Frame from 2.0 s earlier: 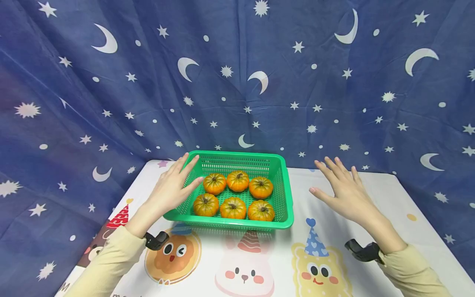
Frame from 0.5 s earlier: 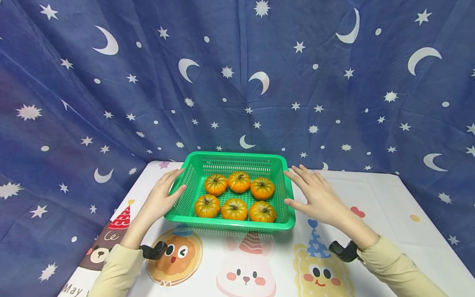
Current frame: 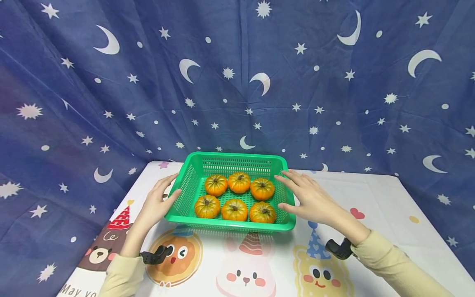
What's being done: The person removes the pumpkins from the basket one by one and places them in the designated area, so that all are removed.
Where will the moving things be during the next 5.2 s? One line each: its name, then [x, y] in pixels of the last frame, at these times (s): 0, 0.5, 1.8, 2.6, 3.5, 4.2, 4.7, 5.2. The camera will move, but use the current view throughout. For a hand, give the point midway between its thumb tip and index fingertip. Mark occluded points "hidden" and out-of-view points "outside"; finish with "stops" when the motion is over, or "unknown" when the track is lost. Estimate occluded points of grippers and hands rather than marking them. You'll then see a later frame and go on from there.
small orange pumpkin: [263, 214] [263, 214] [263, 214] [263, 214] [259, 213] [261, 205] [262, 197] [278, 191]
left hand: [178, 182] [173, 185] [172, 193] stops
right hand: [277, 191] [270, 196] [261, 209] [258, 213] [257, 212] [256, 205] [258, 198] [274, 191]

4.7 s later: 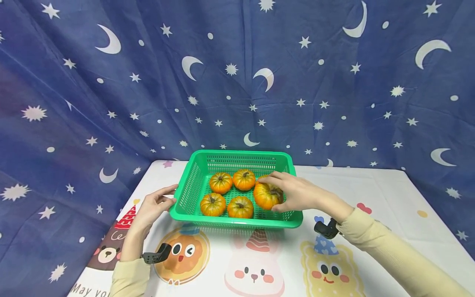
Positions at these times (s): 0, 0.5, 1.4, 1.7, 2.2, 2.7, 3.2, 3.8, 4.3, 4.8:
small orange pumpkin: [268, 195] [284, 189] [311, 183] [315, 182] [316, 180] [315, 177] [312, 183] [314, 186] stops
right hand: [264, 196] [280, 189] [308, 183] [311, 181] [313, 180] [313, 176] [310, 180] [312, 183] stops

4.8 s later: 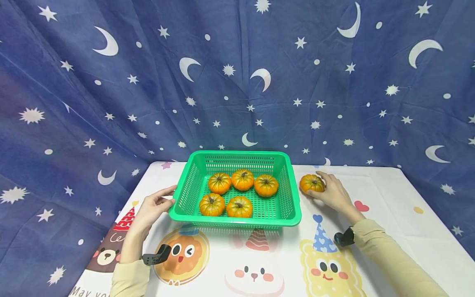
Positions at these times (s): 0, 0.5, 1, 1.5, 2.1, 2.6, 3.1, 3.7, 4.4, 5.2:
right hand: [312, 181] [314, 179] [310, 175] [301, 172] [286, 171] [272, 175] [263, 181] [260, 185] stops

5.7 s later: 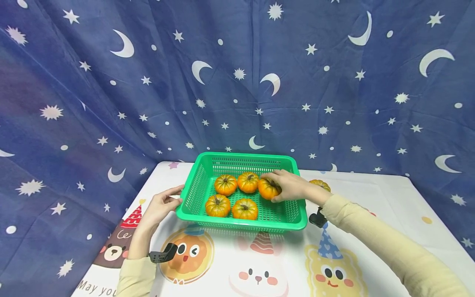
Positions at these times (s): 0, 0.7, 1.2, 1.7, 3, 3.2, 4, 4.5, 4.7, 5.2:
small orange pumpkin: [269, 188] [276, 185] [288, 185] [305, 183] [337, 186] [341, 185] [345, 190] [344, 192] stops
right hand: [266, 189] [271, 186] [283, 186] [299, 184] [332, 185] [336, 186] [341, 189] stops

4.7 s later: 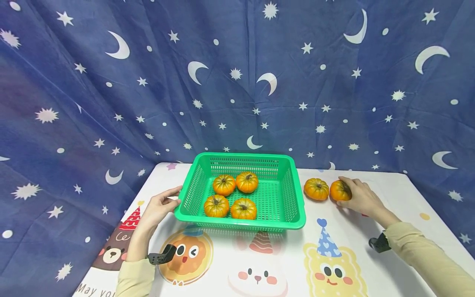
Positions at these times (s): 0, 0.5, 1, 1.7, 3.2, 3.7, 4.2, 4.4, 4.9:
right hand: [337, 190] [337, 190] [338, 190] [337, 183] [300, 169] [280, 173] [267, 179] [262, 182] [250, 193]

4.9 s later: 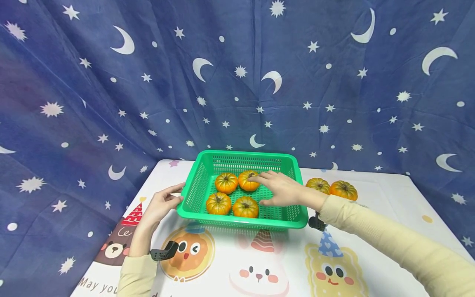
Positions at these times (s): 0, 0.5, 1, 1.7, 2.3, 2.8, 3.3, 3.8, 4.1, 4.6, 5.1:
small orange pumpkin: [246, 208] [246, 208] [246, 208] [244, 208] [245, 208] [254, 206] [268, 199] [280, 193] [290, 188] [312, 189] [321, 195]
right hand: [253, 192] [246, 202] [243, 208] [244, 211] [244, 210] [253, 207] [264, 199] [276, 194] [286, 189] [307, 190] [317, 195]

